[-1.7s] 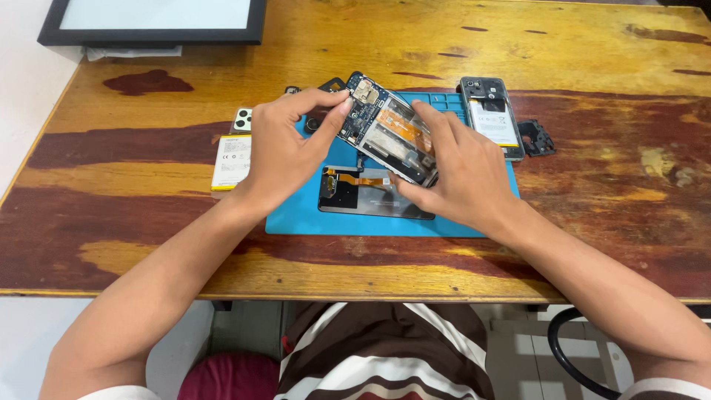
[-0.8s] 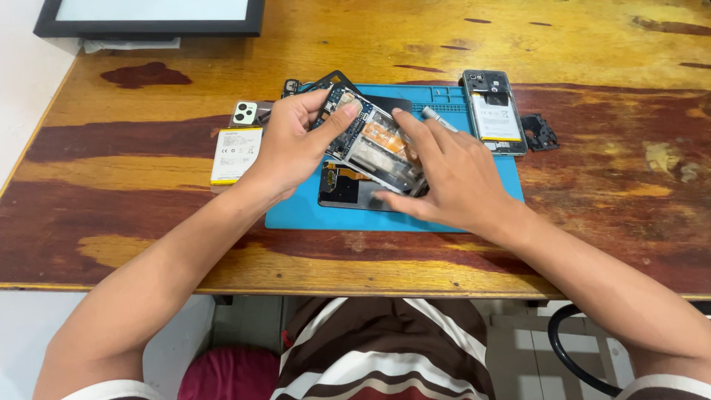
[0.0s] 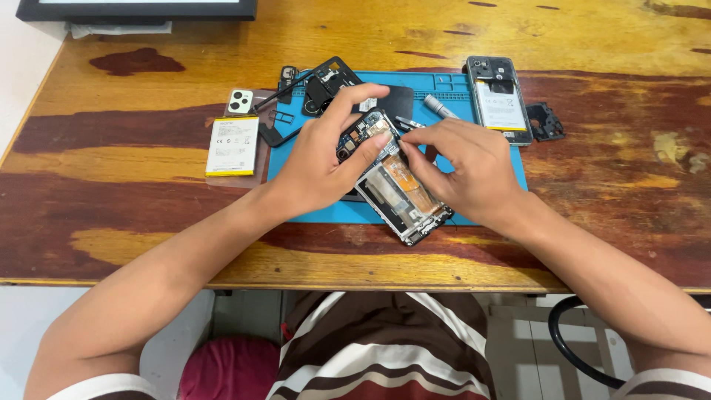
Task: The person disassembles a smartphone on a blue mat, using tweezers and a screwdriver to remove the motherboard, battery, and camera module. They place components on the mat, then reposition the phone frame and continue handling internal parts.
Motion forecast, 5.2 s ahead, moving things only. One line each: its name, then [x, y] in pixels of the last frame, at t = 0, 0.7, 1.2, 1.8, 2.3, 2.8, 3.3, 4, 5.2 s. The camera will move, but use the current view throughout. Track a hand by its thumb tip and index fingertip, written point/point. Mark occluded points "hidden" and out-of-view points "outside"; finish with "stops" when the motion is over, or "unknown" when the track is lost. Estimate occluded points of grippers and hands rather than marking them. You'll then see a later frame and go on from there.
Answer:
left hand: [387, 136]/[384, 98] [385, 142]/[385, 117] [384, 140]/[381, 122] [381, 138]/[381, 121] [381, 138]/[383, 122] [381, 140]/[382, 128] [374, 141]/[381, 126] [371, 135]/[376, 115] [370, 135]/[376, 118]
right hand: [407, 149]/[409, 138] [407, 151]/[409, 126] [402, 160]/[405, 132] [405, 150]/[404, 134] [402, 154]/[400, 129] [401, 155]/[400, 138] [401, 159]/[392, 142] [395, 168]/[386, 135] [386, 179]/[386, 131]

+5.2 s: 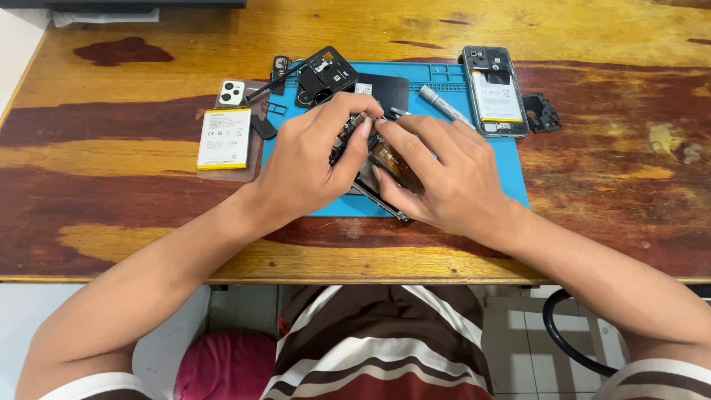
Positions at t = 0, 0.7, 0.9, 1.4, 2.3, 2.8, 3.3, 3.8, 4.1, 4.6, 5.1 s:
left hand: [366, 127]/[372, 110] [366, 121]/[368, 91] [366, 119]/[370, 93] [372, 125]/[368, 89] [371, 125]/[360, 104] [374, 127]/[360, 102] [373, 125]/[357, 102] [375, 129]/[357, 103] [379, 136]/[358, 104] stops
right hand: [382, 173]/[383, 123] [385, 166]/[384, 119] [406, 140]/[404, 104] [404, 139]/[399, 131] [400, 139]/[398, 137] [396, 144]/[394, 137] [396, 159]/[390, 143] [402, 144]/[396, 134] [402, 144]/[394, 136] [402, 145]/[393, 139] [399, 139]/[395, 140]

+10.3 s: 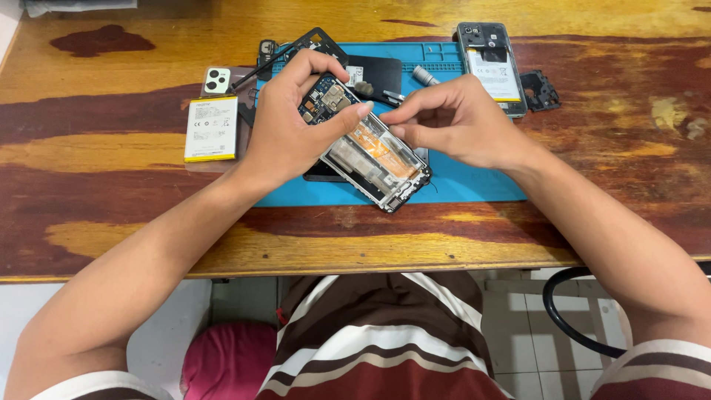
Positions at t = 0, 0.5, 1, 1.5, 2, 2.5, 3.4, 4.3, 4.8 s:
open phone chassis with motherboard: [366, 142] [366, 142] [365, 140] [364, 142] [359, 138] [350, 129] [350, 132] [316, 149] [310, 152]
silver tweezers: [417, 106] [417, 106] [417, 106] [417, 106] [417, 106] hidden hidden [432, 111] [414, 120]
left hand: [366, 113]/[346, 81] [364, 114]/[345, 84] [366, 113]/[345, 83] [367, 114]/[346, 82] [362, 109]/[341, 78] [348, 91]/[327, 62] [351, 100]/[329, 68] [330, 117]/[323, 90] [322, 116]/[319, 97]
right hand: [399, 133]/[386, 121] [406, 135]/[390, 123] [402, 128]/[394, 127] [399, 132]/[396, 132] [402, 134]/[390, 126] [397, 134]/[377, 121] [394, 134]/[383, 124] [433, 112]/[433, 103] [397, 159]/[399, 126]

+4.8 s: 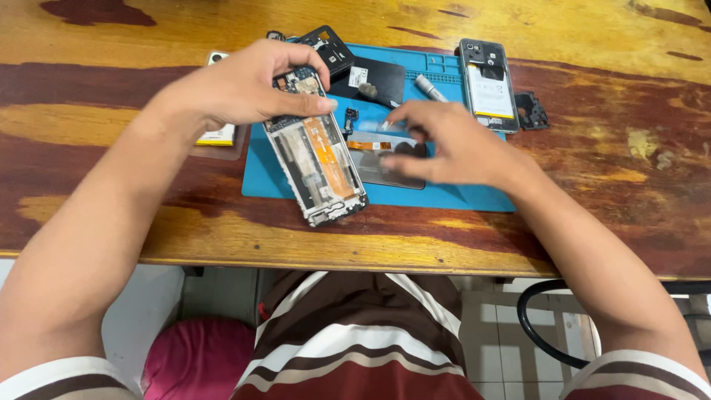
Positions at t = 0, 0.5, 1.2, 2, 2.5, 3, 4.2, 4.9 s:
open phone chassis with motherboard: [314, 147] [315, 159] [316, 179] [329, 187] [329, 186] [330, 187] [331, 193] [334, 203]
display panel with orange flex cable: [373, 160] [376, 149] [369, 118] stops
silver tweezers: [413, 126] [393, 148] [395, 159] [392, 169] [397, 173] [401, 175] [405, 201] [408, 209]
left hand: [332, 112]/[328, 93] [327, 120]/[328, 112] [335, 146]/[332, 134] [337, 177]/[350, 160] [339, 180]/[350, 171] [341, 184]/[358, 181] [340, 190]/[353, 185] [349, 208]/[364, 204]
right hand: [395, 162]/[398, 130] [386, 180]/[392, 149] [379, 172]/[396, 171] [390, 177]/[359, 171] [398, 183]/[365, 178] [400, 186]/[370, 179] [405, 217]/[374, 199] [402, 226]/[379, 210]

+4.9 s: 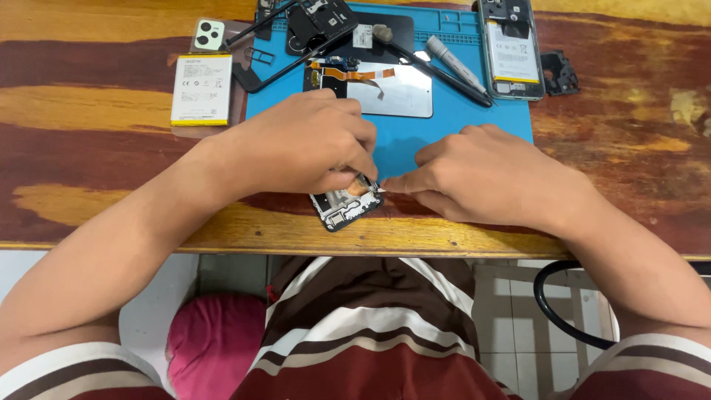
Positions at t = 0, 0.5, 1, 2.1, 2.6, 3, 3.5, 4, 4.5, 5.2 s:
open phone chassis with motherboard: [338, 181] [337, 174] [345, 169] [355, 159] [350, 150] stops
silver tweezers: [417, 188] [422, 188] [442, 122] [439, 125] [453, 96] [447, 109] stops
black plastic phone midframe: [291, 40] [291, 40] [291, 40] [291, 40] [291, 40] [291, 40] [291, 40] [305, 14] outside [304, 30]
black-handled brush: [434, 70] [434, 70] [434, 70] [434, 70] [434, 70] [434, 70] [434, 70] [434, 70] [437, 66] [445, 20]
left hand: [352, 187]/[368, 183] [325, 213]/[382, 153] [354, 196]/[354, 138] [364, 196]/[389, 132] [318, 165]/[345, 77] [295, 73]/[297, 49] [309, 72]/outside [303, 58]/outside [309, 42]/outside [306, 78]/outside
right hand: [409, 207]/[385, 190] [410, 243]/[415, 194] [431, 164]/[433, 137] [435, 140]/[425, 133] [451, 107]/[449, 95] [440, 118]/[438, 105] [462, 79]/[467, 63] [453, 92]/[473, 67] [454, 86]/[460, 73] [460, 39]/[475, 46]

